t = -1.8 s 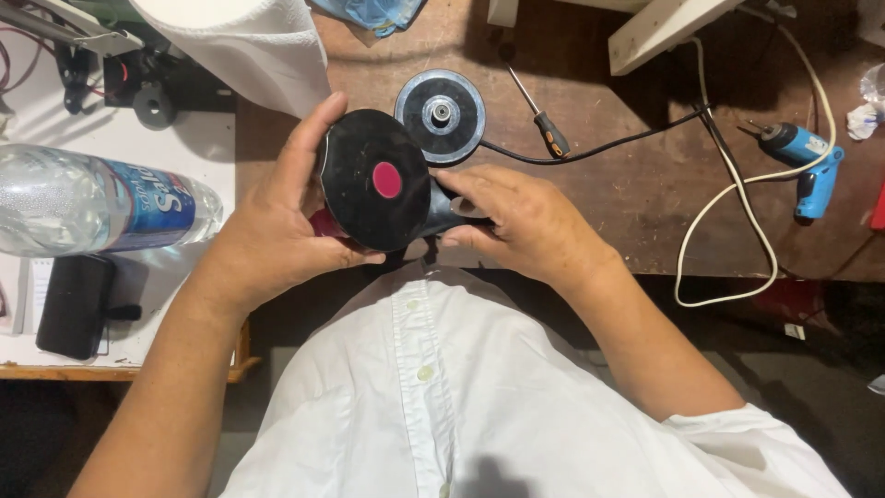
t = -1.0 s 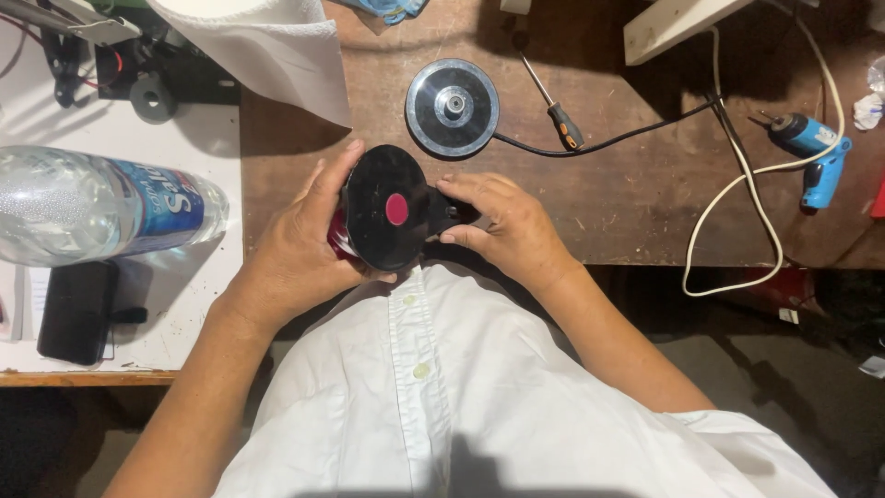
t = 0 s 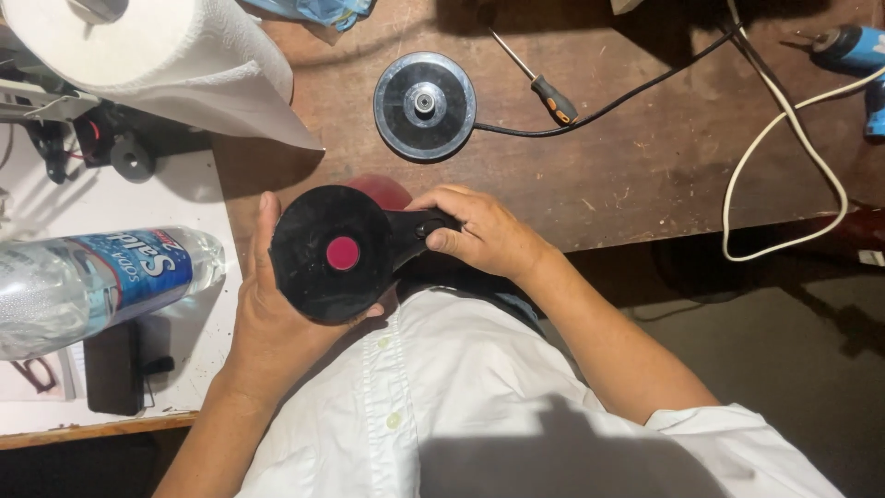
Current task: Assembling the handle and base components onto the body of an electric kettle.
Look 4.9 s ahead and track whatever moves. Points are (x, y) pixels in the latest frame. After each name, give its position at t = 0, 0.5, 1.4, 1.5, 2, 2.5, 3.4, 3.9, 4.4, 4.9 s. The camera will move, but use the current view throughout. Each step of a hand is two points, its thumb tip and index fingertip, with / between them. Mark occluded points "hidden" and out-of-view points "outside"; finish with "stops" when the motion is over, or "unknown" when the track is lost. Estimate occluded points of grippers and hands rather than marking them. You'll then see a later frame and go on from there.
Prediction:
red electric kettle with black lid and handle: (350, 246) (351, 239) (360, 245) (351, 244) (346, 246) (351, 246) (344, 251) (374, 246) (358, 237) (366, 237)
left hand: (382, 316)/(257, 202) (344, 284)/(273, 208) (365, 272)/(312, 231) (349, 272)/(292, 230) (313, 275)/(264, 244) (322, 266)/(265, 236) (289, 280)/(254, 248) (414, 313)/(358, 198) (419, 262)/(396, 213) (409, 250)/(395, 212)
right hand: (428, 238)/(407, 215) (436, 184)/(423, 219) (420, 168)/(408, 189) (417, 169)/(405, 188) (416, 175)/(402, 191) (416, 174)/(400, 191) (423, 172)/(409, 187) (419, 177)/(410, 192) (432, 170)/(414, 185) (431, 155)/(406, 173)

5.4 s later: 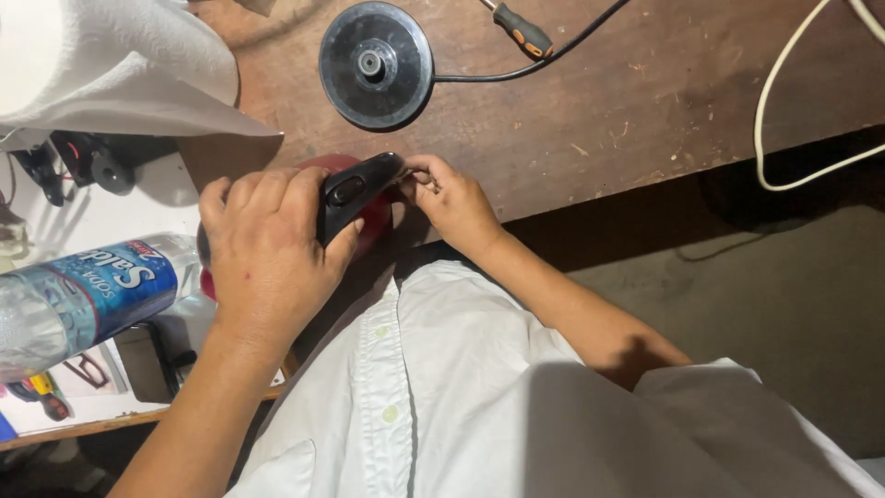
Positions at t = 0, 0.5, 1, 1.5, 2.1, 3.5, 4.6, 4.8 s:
red electric kettle with black lid and handle: (315, 216) (337, 209) (329, 221) (295, 262) (297, 254) (316, 262) (281, 284) (283, 283)
left hand: (355, 228)/(322, 183) (364, 223)/(316, 178) (361, 223)/(319, 174) (279, 279)/(250, 206) (240, 264)/(216, 199) (321, 346)/(261, 239) (268, 336)/(224, 291) (258, 340)/(217, 293)
right hand: (405, 182)/(404, 166) (395, 168)/(387, 140) (371, 189)/(365, 142) (386, 200)/(349, 180) (358, 199)/(340, 174) (393, 185)/(376, 171) (322, 213)/(372, 238) (322, 214)/(353, 231)

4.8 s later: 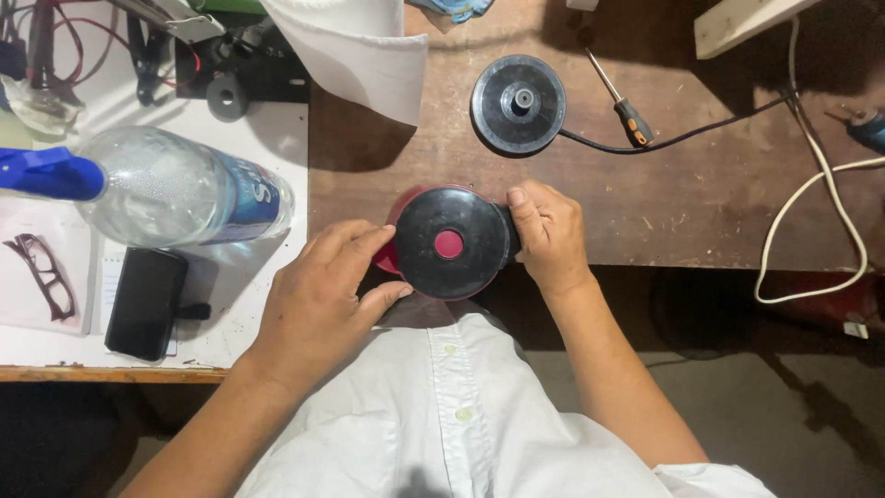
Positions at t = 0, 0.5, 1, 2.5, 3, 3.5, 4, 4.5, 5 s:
red electric kettle with black lid and handle: (445, 242) (452, 241) (464, 246) (456, 237) (443, 226) (448, 222) (453, 237) (460, 252) (461, 232)
left hand: (405, 288)/(387, 230) (424, 306)/(445, 249) (422, 301)/(436, 250) (464, 254)/(460, 240) (471, 227)/(478, 141) (472, 187)/(467, 155) (467, 197)/(461, 170) (447, 217)/(446, 187) (449, 214)/(433, 158)
right hand: (515, 191)/(507, 219) (518, 187)/(506, 216) (519, 187)/(509, 215) (522, 185)/(520, 222) (484, 141)/(474, 148) (462, 137)/(469, 151) (463, 142)/(448, 138) (422, 146)/(409, 143) (392, 143)/(379, 153)

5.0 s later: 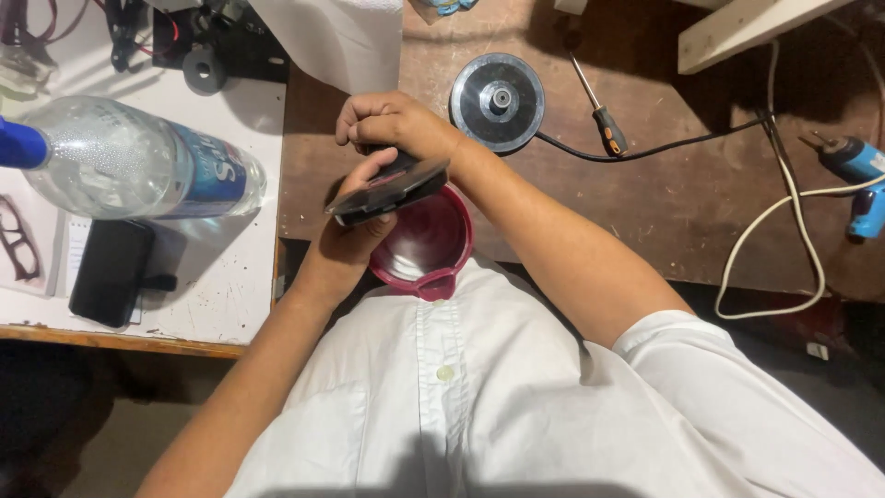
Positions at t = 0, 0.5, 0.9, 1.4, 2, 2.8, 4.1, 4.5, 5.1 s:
red electric kettle with black lid and handle: (415, 228) (446, 215) (469, 201) (466, 208) (480, 198) (449, 193) (453, 170) (455, 172) (466, 186)
left hand: (391, 212)/(392, 153) (420, 206)/(394, 157) (445, 189)/(398, 140) (457, 221)/(412, 158) (452, 223)/(438, 152) (362, 178)/(368, 133) (360, 194)/(367, 160) (375, 213)/(380, 175) (421, 229)/(408, 209)
right hand: (355, 134)/(342, 143) (464, 150)/(429, 141) (486, 159)/(448, 138) (490, 162)/(453, 142) (488, 216)/(501, 167) (484, 201)/(494, 163) (512, 181)/(496, 123) (510, 185)/(491, 131) (492, 162)/(498, 148)

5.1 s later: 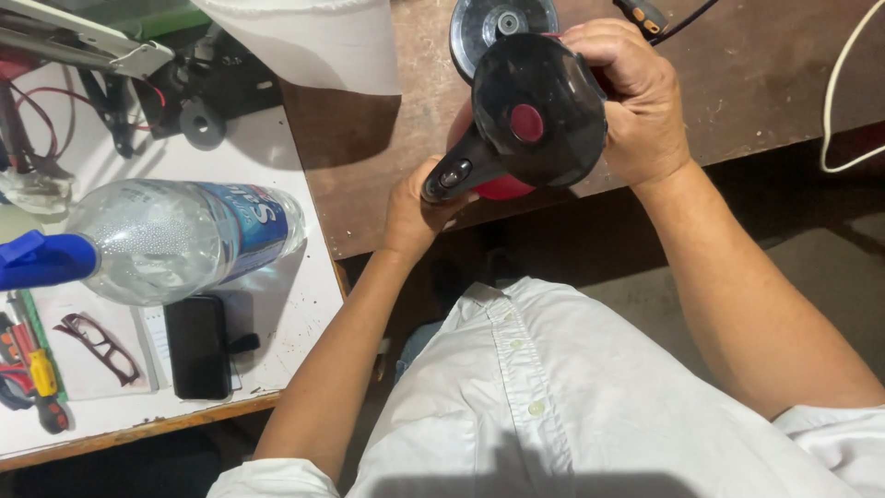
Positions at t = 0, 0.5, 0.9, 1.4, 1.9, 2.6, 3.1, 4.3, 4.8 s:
red electric kettle with black lid and handle: (521, 125) (526, 119) (535, 125) (534, 125) (533, 126) (578, 143) (562, 163) (537, 151) (548, 142)
left hand: (480, 194)/(457, 179) (402, 197)/(453, 170) (421, 141)/(454, 181) (452, 121)/(457, 188) (467, 169)/(476, 164) (458, 220)/(462, 176) (481, 232)/(479, 205) (460, 191)/(481, 212) (474, 183)/(469, 208)
right hand: (554, 77)/(558, 56) (560, 77)/(564, 62) (570, 79)/(566, 65) (565, 80)/(555, 77) (565, 86)/(558, 83) (625, 107)/(646, 41) (656, 142)/(672, 58) (620, 127)/(630, 60) (627, 122)/(639, 53)

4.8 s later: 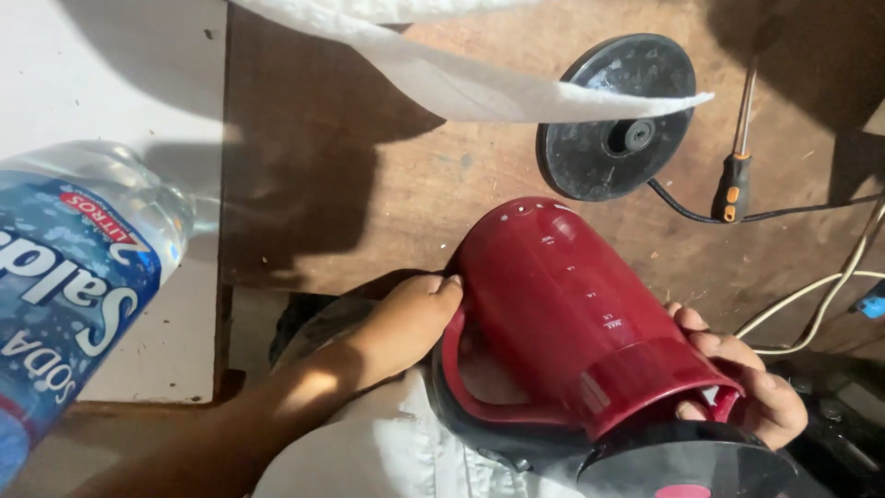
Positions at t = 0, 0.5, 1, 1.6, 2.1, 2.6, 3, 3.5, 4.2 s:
red electric kettle with black lid and handle: (584, 339) (577, 339) (585, 332) outside outside outside outside (602, 343) (636, 437)
left hand: (459, 276)/(440, 313) (458, 337)/(461, 320) (458, 293)/(446, 323) outside unknown
right hand: (684, 413)/(762, 384) (680, 407)/(754, 374) (748, 364)/(757, 347) outside outside outside outside (711, 388)/(692, 367) outside

